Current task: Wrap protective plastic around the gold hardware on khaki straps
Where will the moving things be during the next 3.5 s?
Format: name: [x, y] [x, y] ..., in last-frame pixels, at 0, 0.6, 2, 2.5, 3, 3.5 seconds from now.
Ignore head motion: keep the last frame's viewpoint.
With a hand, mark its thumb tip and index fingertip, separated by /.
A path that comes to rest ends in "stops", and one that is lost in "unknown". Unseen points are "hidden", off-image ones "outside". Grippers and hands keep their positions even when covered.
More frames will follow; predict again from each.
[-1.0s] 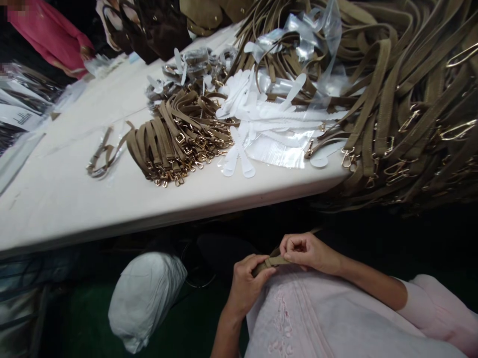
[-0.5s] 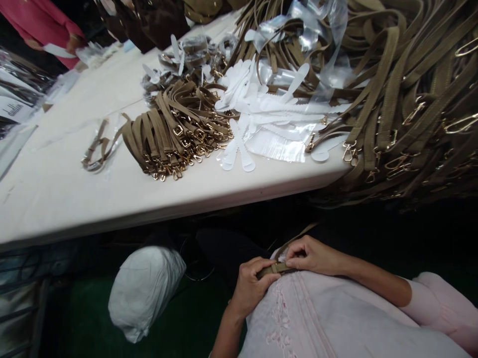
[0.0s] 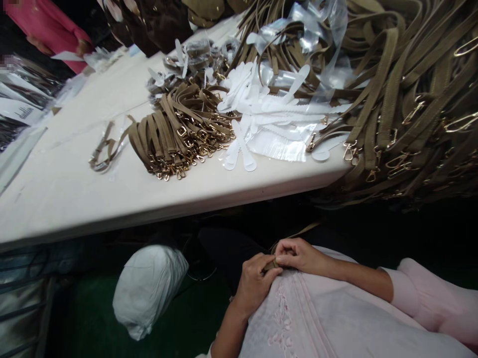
khaki strap with gold buckle and clasps: [273, 264] [275, 265] [278, 249] [281, 260] [284, 261] [282, 271]
left hand: [280, 270]/[280, 260] [283, 271]/[283, 261] [243, 251]/[247, 251] [273, 273]/[269, 264] [287, 269]/[285, 258] [288, 280]/[288, 268]
right hand: [277, 260]/[279, 261] [277, 260]/[281, 261] [273, 257]/[273, 251] [296, 265]/[285, 264] [293, 263]/[288, 266] [291, 272]/[282, 273]

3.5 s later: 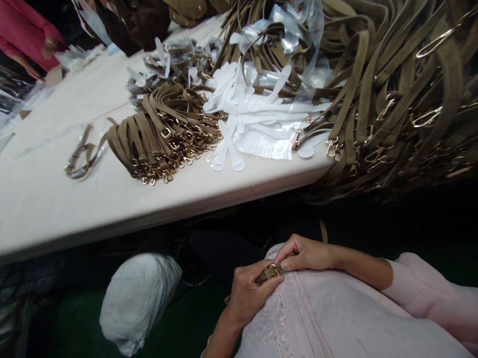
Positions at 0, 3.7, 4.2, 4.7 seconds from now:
khaki strap with gold buckle and clasps: [274, 270] hidden [255, 267] [285, 244]
clear plastic sleeve: hidden [285, 143] [265, 215] [263, 199]
right hand: [282, 270]/[274, 271] [280, 172]/[278, 178] [264, 258]/[259, 261] unknown

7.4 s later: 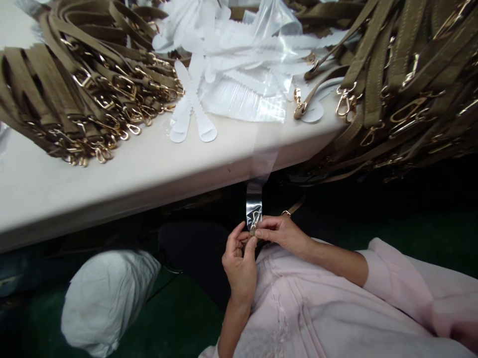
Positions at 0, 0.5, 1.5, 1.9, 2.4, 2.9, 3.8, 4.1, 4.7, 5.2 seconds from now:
khaki strap with gold buckle and clasps: [261, 242] [259, 242] [260, 235] [257, 236] [256, 233] [258, 237] [252, 233] [193, 322] [239, 261] [239, 257]
clear plastic sleeve: [263, 162] [271, 165] [259, 181] [256, 183] [263, 180] [275, 160] [245, 183] [225, 207] [257, 174] [262, 180]
left hand: [254, 235]/[243, 223] [252, 235]/[251, 237] [252, 234]/[251, 227] [256, 236]/[257, 233] [250, 230]/[247, 230] [256, 242]/[259, 248] [251, 261]/[256, 266] outside/[187, 325] [241, 269]/[240, 247] [245, 257]/[241, 253]
right hand: [255, 233]/[254, 235] [253, 231]/[255, 236] [257, 230]/[254, 224] [260, 227]/[255, 229] [258, 236]/[258, 243] [264, 225]/[263, 228] [278, 202]/[270, 200] [224, 253]/[230, 251] [246, 244]/[243, 248] [247, 237]/[248, 242]

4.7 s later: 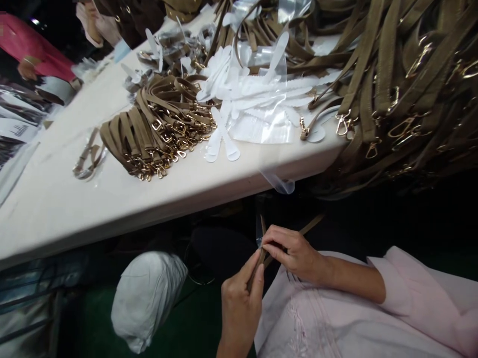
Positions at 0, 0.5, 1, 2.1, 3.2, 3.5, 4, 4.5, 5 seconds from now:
khaki strap with gold buckle and clasps: [259, 262] [259, 259] [262, 251] [263, 240] [270, 235] [269, 233] [269, 232] [267, 237] [273, 236]
clear plastic sleeve: [273, 185] [278, 190] [278, 187] [266, 227] [268, 226] [271, 222] [269, 219] [270, 225] [271, 225]
left hand: [261, 269]/[261, 249] [265, 259]/[262, 257] [267, 263]/[271, 264] [263, 243]/[261, 241] [271, 243]/[274, 241] [270, 234]/[266, 227] [271, 235]/[265, 229] [269, 240]/[267, 234] [271, 248]/[276, 244]
right hand: [266, 246]/[263, 250] [266, 240]/[267, 245] [272, 230]/[272, 235] [270, 243]/[269, 248] [277, 236]/[276, 242] [277, 233]/[273, 237] [278, 231]/[274, 233] [277, 243]/[273, 245] [278, 241]/[276, 241]

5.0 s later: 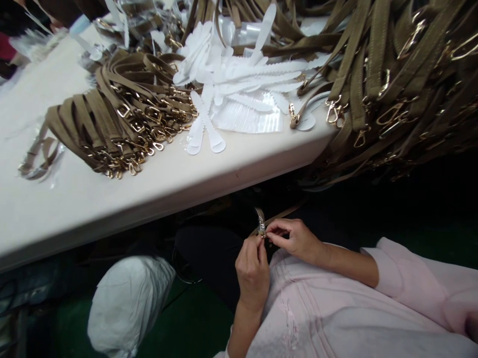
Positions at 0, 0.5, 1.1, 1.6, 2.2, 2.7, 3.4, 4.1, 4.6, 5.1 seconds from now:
khaki strap with gold buckle and clasps: [262, 231] [266, 233] [269, 227] [249, 226] [257, 230] [258, 232] [256, 229] [259, 235] [254, 229] [262, 230]
clear plastic sleeve: [261, 220] [266, 219] [270, 218] [250, 211] [258, 218] [259, 219] [258, 217] [258, 218] [252, 217] [261, 217]
left hand: [261, 244]/[266, 239] [265, 245]/[270, 241] [270, 245]/[271, 225] [247, 225]/[243, 222] [255, 239]/[257, 232] [255, 240]/[258, 232] [254, 237]/[256, 233] [261, 242]/[258, 247] [252, 231]/[255, 231] [263, 240]/[267, 238]
right hand: [268, 236]/[265, 236] [273, 236]/[273, 240] [276, 240]/[280, 242] [271, 227]/[270, 225] [265, 229]/[263, 231] [268, 235]/[270, 242] [265, 229]/[259, 228] [269, 229]/[265, 235] [269, 245]/[265, 251] [269, 232]/[265, 233]

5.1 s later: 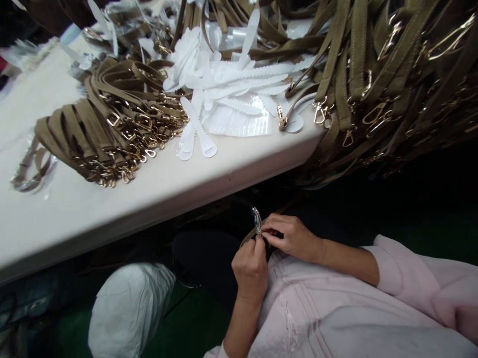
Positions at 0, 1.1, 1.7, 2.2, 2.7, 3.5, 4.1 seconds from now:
khaki strap with gold buckle and clasps: [259, 232] hidden hidden [245, 251] [248, 252] [250, 242] [253, 246]
clear plastic sleeve: [257, 219] hidden hidden [218, 231] [245, 230] [247, 227] [252, 227]

